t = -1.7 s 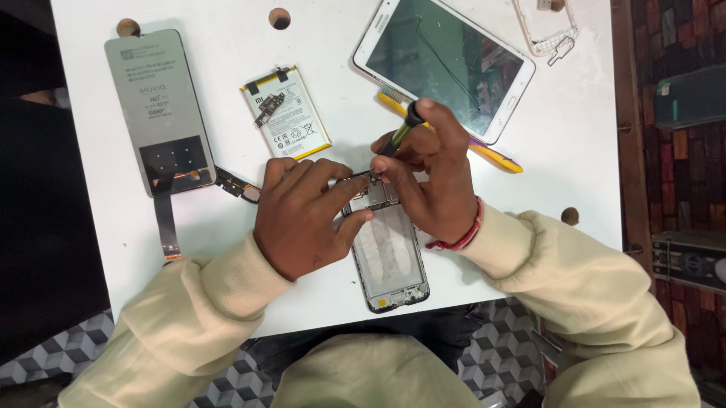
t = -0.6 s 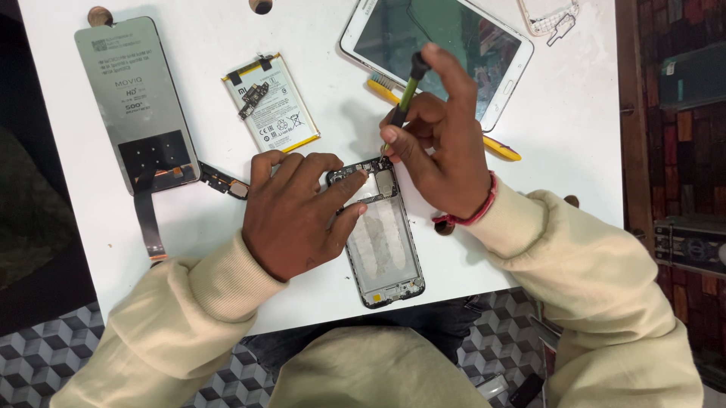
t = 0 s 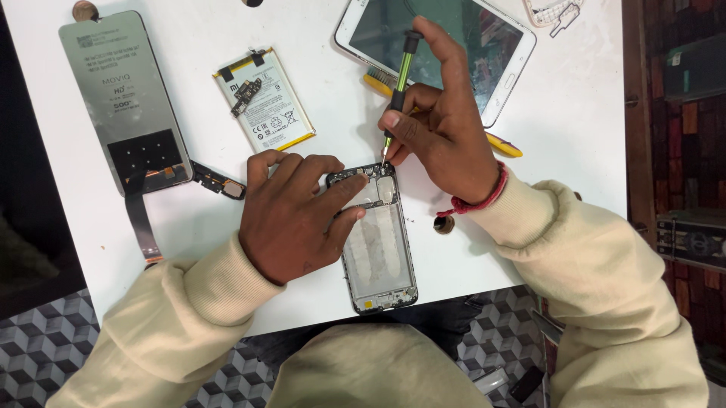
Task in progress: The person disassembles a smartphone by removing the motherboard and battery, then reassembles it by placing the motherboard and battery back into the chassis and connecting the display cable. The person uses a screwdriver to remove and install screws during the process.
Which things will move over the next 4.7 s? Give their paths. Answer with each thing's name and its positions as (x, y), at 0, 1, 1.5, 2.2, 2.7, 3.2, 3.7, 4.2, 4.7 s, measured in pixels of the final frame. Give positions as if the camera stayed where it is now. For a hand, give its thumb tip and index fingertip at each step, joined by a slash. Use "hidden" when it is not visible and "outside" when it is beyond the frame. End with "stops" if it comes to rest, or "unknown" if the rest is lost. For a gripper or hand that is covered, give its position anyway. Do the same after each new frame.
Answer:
green and black screwdriver: (398, 96) (405, 99) (409, 95) (408, 93) (403, 98) (366, 124) (336, 134) stops
phone motherboard: (372, 187) (368, 192) (372, 212) (312, 145) (340, 220) (324, 218) (323, 210) (341, 184) (347, 192)
left hand: (359, 211)/(362, 179) (360, 214)/(351, 182) (346, 210)/(349, 219) (290, 167)/(281, 142) (321, 229)/(312, 239) (306, 211)/(297, 228) (303, 210)/(297, 216) (287, 182)/(293, 159) (299, 200)/(321, 187)
right hand: (389, 119)/(425, 30) (398, 118)/(432, 31) (401, 106)/(443, 25) (400, 109)/(435, 21) (392, 114)/(431, 31) (383, 134)/(390, 130) (373, 160)/(354, 154) (373, 177)/(381, 158) (361, 201)/(371, 193)

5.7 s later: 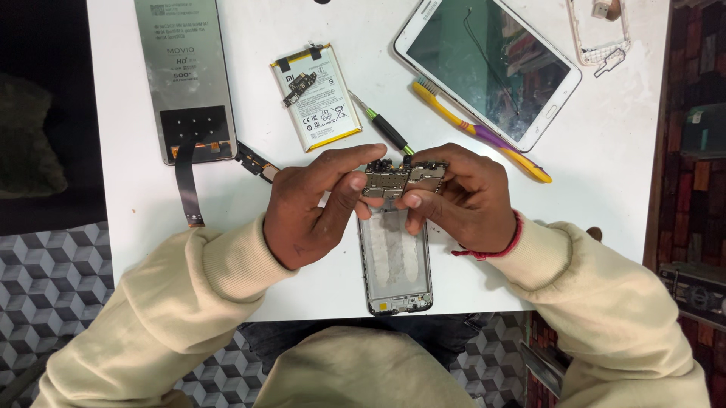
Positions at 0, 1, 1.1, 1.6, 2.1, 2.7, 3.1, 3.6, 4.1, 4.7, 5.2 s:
phone motherboard: (403, 181) (406, 191) (405, 189) (373, 211) (369, 221) (402, 196) (395, 202) stops
left hand: (360, 176)/(379, 151) (365, 189)/(378, 149) (362, 192)/(380, 151) (365, 183)/(374, 158) (357, 206)/(374, 164) (359, 212)/(381, 177) (349, 210)/(381, 181) (350, 210)/(381, 183) stops
right hand: (413, 198)/(409, 175) (422, 185)/(409, 182) (439, 186)/(410, 181) (398, 222)/(391, 175) (405, 215)/(398, 188) (428, 210)/(425, 195) (426, 214)/(423, 200) (422, 216)/(422, 206) stops

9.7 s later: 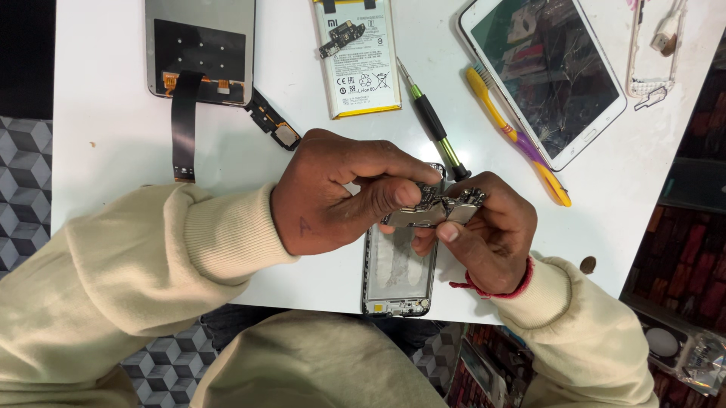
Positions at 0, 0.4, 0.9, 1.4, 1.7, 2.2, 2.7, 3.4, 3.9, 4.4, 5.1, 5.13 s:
phone motherboard: (434, 207) (436, 207) (434, 208) (433, 210) (433, 211) (436, 210) (433, 206) (437, 202) (445, 163) (420, 181) (414, 191) (413, 192)
left hand: (412, 199)/(431, 181) (413, 201)/(432, 180) (414, 206)/(433, 182) (415, 212)/(434, 186) (418, 213)/(437, 188) (419, 225)/(440, 188) (432, 235)/(455, 158) (420, 220)/(441, 176) (413, 169)/(431, 126) (405, 170)/(408, 156) (413, 168)/(406, 149) (410, 164)/(405, 148)
right hand: (446, 221)/(445, 208) (447, 220)/(447, 208) (447, 219)/(445, 208) (453, 215)/(448, 203) (452, 212)/(448, 201) (456, 211)/(449, 200) (446, 209)/(450, 189) (455, 193)/(448, 174) (474, 178)/(493, 126) (447, 189)/(446, 164) (430, 207)/(430, 173) (430, 208)/(430, 174)

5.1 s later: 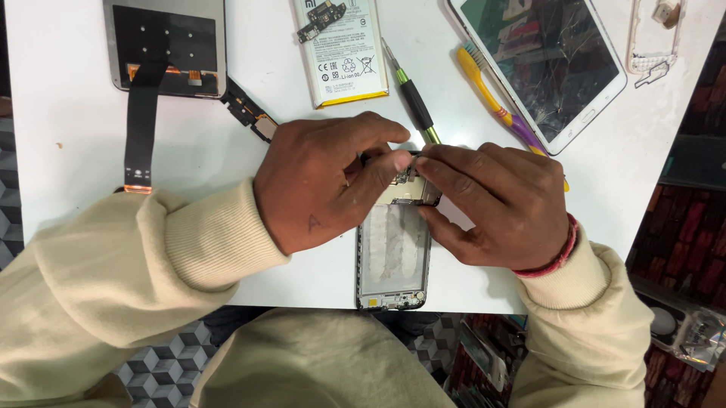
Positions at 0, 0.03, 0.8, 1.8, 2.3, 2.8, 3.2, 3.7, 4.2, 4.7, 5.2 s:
phone motherboard: (405, 184) (404, 185) (404, 179) (400, 174) (397, 175) (400, 176) (392, 180) (400, 169) stops
left hand: (403, 159)/(395, 139) (400, 155)/(394, 138) (359, 191)/(403, 148) (370, 160)/(386, 145) (375, 160)/(384, 157) (366, 163)/(384, 155) (374, 171)/(389, 152) (383, 176)/(367, 159) (384, 181)/(374, 154) (389, 174)/(382, 154) (382, 202)/(384, 151)
right hand: (423, 200)/(422, 163) (423, 200)/(421, 164) (412, 203)/(406, 171) (413, 201)/(410, 175) (415, 199)/(410, 171) (416, 199)/(409, 171) (410, 200)/(409, 147) (416, 193)/(416, 140) (416, 200)/(421, 143) (416, 195)/(416, 137) (417, 194)/(428, 141)

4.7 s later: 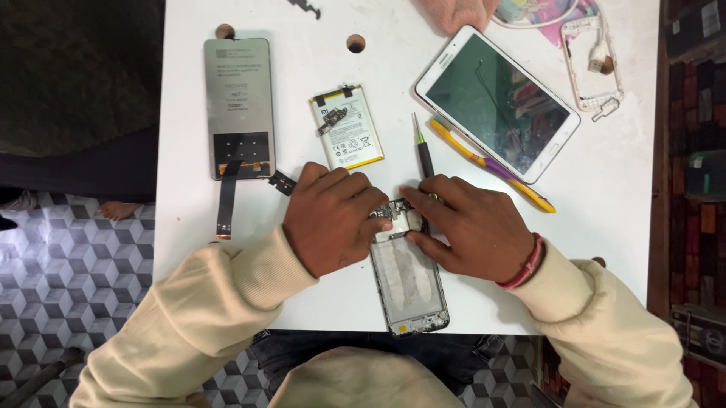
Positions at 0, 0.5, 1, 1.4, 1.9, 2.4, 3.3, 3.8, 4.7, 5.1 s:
green and black screwdriver: (425, 160) (425, 160) (425, 160) (425, 160) (441, 164) (434, 166) (425, 171) stops
phone motherboard: (396, 220) (397, 218) (398, 225) (399, 211) (402, 209) stops
left hand: (387, 222)/(380, 207) (385, 245)/(381, 205) (385, 240)/(379, 211) (385, 238)/(386, 188) (384, 236)/(383, 193) (389, 229)/(394, 169) (386, 216)/(398, 181) stops
right hand: (413, 237)/(404, 192) (414, 236)/(414, 193) (412, 243)/(415, 201) (414, 231)/(420, 188) (414, 231)/(417, 182) (452, 208)/(423, 180) (448, 201)/(422, 188) (447, 201)/(417, 183) (446, 204)/(429, 184) (451, 199)/(424, 185)

